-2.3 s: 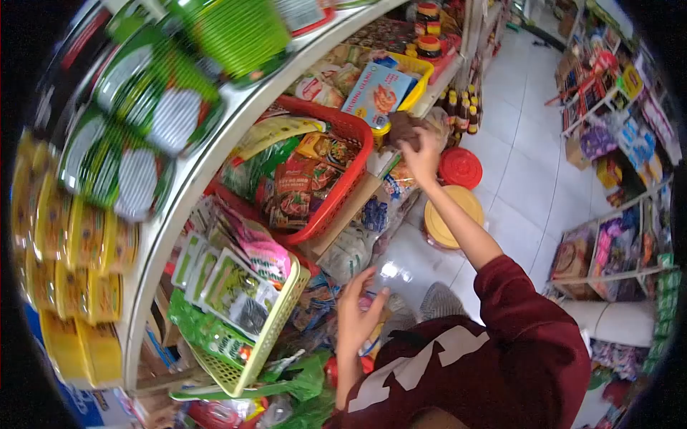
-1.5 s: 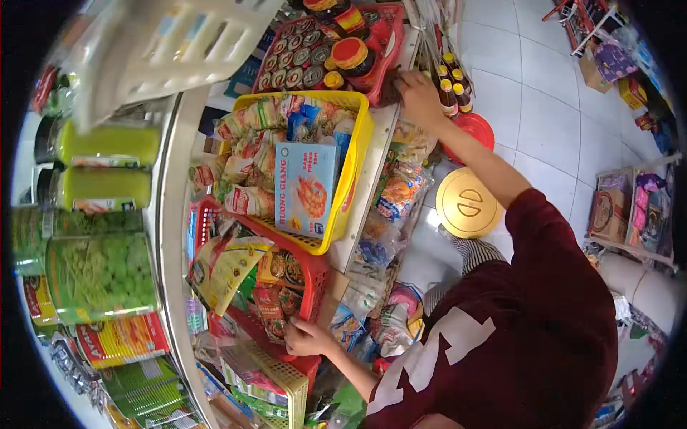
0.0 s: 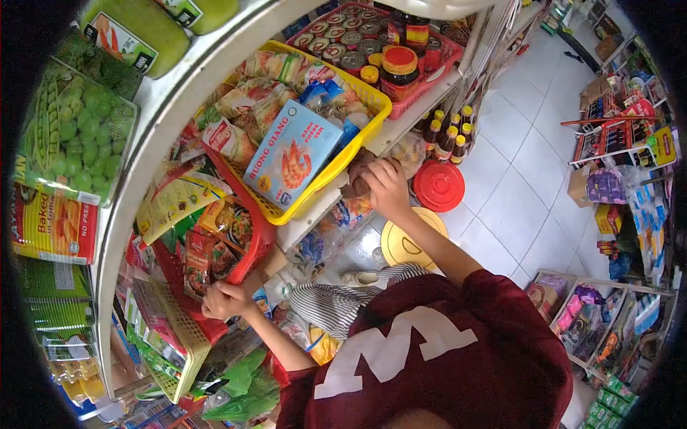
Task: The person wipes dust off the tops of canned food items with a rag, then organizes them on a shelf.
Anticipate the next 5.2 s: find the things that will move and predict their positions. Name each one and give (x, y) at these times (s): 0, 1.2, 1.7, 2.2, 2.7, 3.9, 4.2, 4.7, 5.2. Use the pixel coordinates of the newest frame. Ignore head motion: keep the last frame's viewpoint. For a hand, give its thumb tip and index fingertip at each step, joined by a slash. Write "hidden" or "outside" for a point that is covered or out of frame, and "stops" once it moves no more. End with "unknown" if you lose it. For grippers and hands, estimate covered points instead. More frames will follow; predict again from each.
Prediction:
brown cleaning rag: (360, 177) (292, 241) (365, 159) (362, 169) (391, 141) (389, 141) (429, 159) (390, 141) (400, 124)
right hand: (376, 185)/(371, 172) (317, 246)/(309, 238) (366, 176)/(364, 162) (373, 186)/(362, 173) (394, 151)/(399, 140) (413, 134)/(414, 123) (475, 126)/(467, 127) (390, 143)/(395, 117) (388, 129)/(397, 117)

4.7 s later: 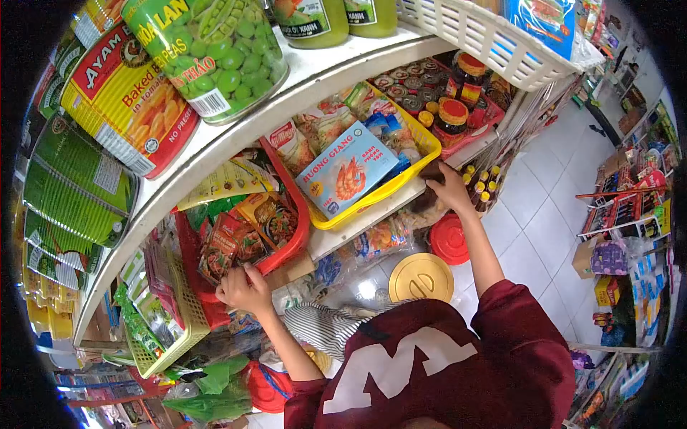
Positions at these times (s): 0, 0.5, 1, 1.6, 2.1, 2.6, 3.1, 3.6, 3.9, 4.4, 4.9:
brown cleaning rag: (429, 182) (442, 168) (442, 169) (439, 192) (432, 194) (440, 201) (449, 215) (443, 213) (440, 206) (441, 219) (356, 246)
red basket of seasoning packets: (240, 219) (244, 214) (247, 210) (244, 208) (249, 207) (246, 209) (250, 209) (248, 207) stops
left hand: (245, 265)/(247, 274) (246, 263)/(247, 272) (244, 264)/(243, 273) (245, 268)/(239, 267) (245, 265)/(240, 267) (243, 266)/(239, 270) (246, 266)/(241, 267) (245, 266)/(235, 263) (244, 266)/(236, 264) (245, 265)/(241, 268) (244, 265)/(241, 267)
right hand: (430, 183)/(438, 161) (431, 170)/(441, 161) (430, 179)/(435, 168) (436, 196)/(437, 160) (433, 169)/(429, 165) (438, 191)/(428, 165) (447, 209)/(434, 167) (437, 203)/(430, 166) (433, 195)/(427, 164) (434, 207)/(430, 166) (356, 266)/(365, 218)

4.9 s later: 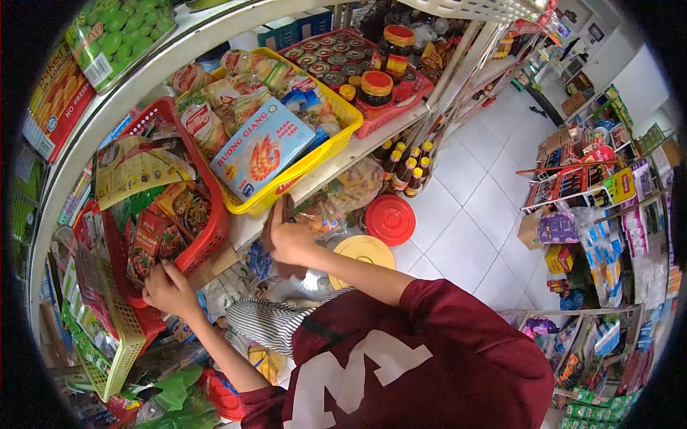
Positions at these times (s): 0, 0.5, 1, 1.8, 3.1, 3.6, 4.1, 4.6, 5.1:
brown cleaning rag: (278, 231) (266, 235) (270, 235) (315, 217) (365, 232) (334, 295) (339, 295) (345, 291) (354, 260)
light blue shrimp cracker box: (262, 149) (262, 149) (262, 149) (262, 149) (262, 149) (262, 149) (273, 136) (268, 136) (286, 185)
red basket of seasoning packets: (159, 201) (162, 207) (163, 206) (161, 206) (154, 204) (150, 216) stops
left hand: (165, 262)/(163, 264) (166, 261)/(167, 267) (167, 262)/(169, 267) (166, 263)/(167, 268) (165, 263)/(165, 268) (167, 246)/(131, 245) (290, 168)/(253, 118) (285, 164)/(254, 118) (291, 216)/(250, 187)
right hand: (281, 253)/(286, 200) (275, 260)/(271, 213) (281, 253)/(270, 213) (327, 205)/(316, 175) (377, 234)/(356, 204) (336, 281)/(334, 285) (351, 302)/(343, 287) (343, 290)/(339, 281) (351, 269)/(360, 250)

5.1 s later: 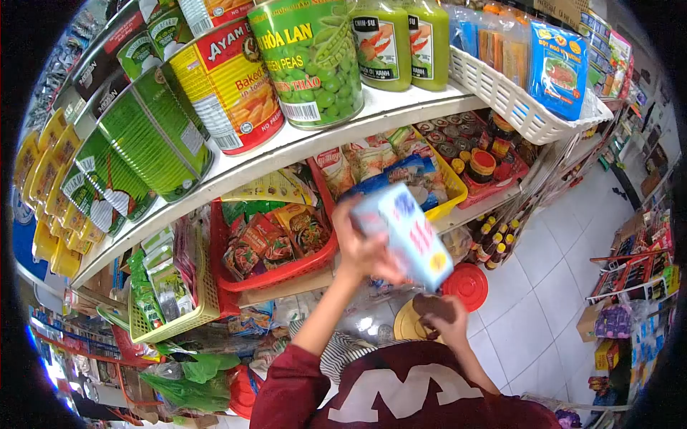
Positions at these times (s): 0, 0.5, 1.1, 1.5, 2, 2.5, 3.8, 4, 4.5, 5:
brown cleaning rag: (433, 310) (430, 332) (387, 366) (366, 340) (378, 306) (425, 270) (450, 303) (450, 282) (404, 324) (377, 325)
light blue shrimp cracker box: (403, 236) (398, 308) (359, 310) (356, 322) (368, 327) (395, 326) (401, 303) (402, 296) (387, 300) (393, 302)
left hand: (402, 261)/(383, 231) (403, 349)/(403, 296) (331, 319)/(360, 291) (326, 323)/(356, 296) (331, 325)/(359, 299) (364, 320)/(398, 301) (353, 324)/(363, 296) (374, 335)/(361, 290) (383, 340)/(370, 305) (382, 327)/(365, 303)
right hand: (428, 317)/(439, 303) (426, 346)/(430, 314) (389, 378)/(389, 354) (360, 350)/(371, 327) (365, 320)/(379, 296) (418, 272)/(427, 256) (443, 296)/(440, 276) (440, 284)/(442, 268) (399, 328)/(399, 316) (374, 326)/(393, 279)

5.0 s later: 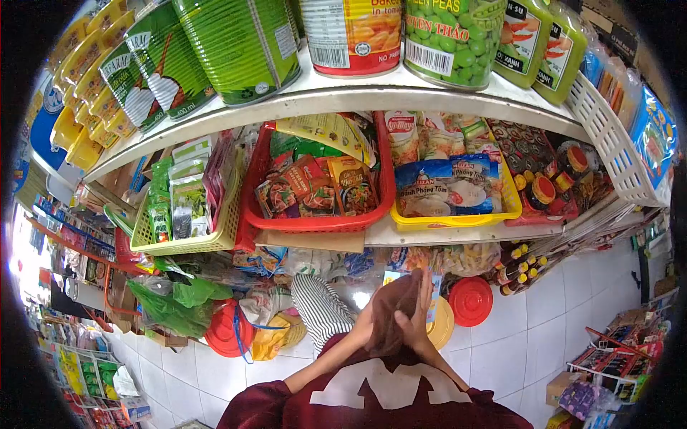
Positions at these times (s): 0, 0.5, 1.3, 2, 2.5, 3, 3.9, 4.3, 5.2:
brown cleaning rag: (393, 311) (416, 305) (402, 299) (406, 279) (446, 296) (423, 312) (468, 307) (468, 318) (486, 290)
light blue shrimp cracker box: (413, 292) (395, 302) (368, 301) (415, 315) (395, 309) (399, 316) (426, 298) (418, 294) (460, 238)
left hand: (395, 314)/(386, 283) (394, 326)/(390, 292) (376, 321)/(371, 293) (390, 330)/(382, 300) (410, 337)/(403, 296) (408, 345)/(408, 301) (401, 352)/(406, 297) (383, 335)/(392, 283) (408, 318)/(417, 277)
right hand: (391, 311)/(425, 270) (405, 301)/(426, 277) (383, 327)/(378, 297) (390, 308)/(392, 282) (416, 300)/(425, 278) (428, 304)/(435, 285) (478, 286)/(477, 280) (471, 305)/(474, 291) (505, 258)/(498, 248)

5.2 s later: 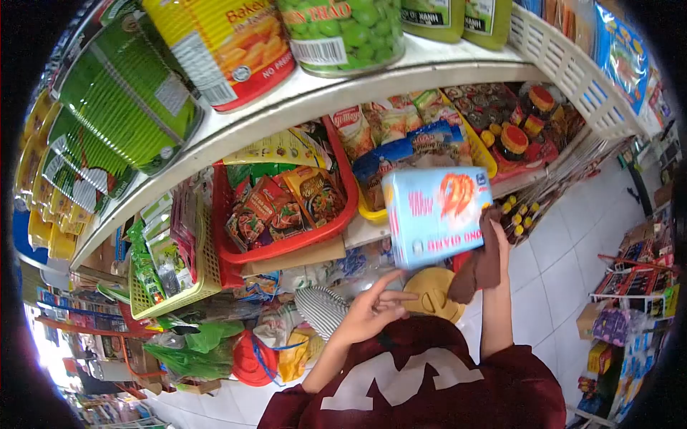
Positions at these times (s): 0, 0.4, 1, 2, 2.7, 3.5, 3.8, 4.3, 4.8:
brown cleaning rag: (479, 261) (450, 186) (457, 173) (359, 234) (360, 240) (358, 244) (374, 240) (384, 244) (383, 240)
light blue shrimp cracker box: (438, 214) (408, 162) (401, 170) stops
left hand: (403, 314)/(401, 270) (417, 333)/(421, 316) (414, 333)/(420, 310) (293, 236)/(289, 233) stops
right hand: (490, 224)/(480, 214) (450, 162)/(451, 158) (461, 157)/(465, 156) (351, 253)/(349, 236) (348, 267)/(355, 245) (351, 263)/(363, 219) (349, 253)/(354, 214) (339, 234)/(336, 210) (345, 239)/(346, 218)

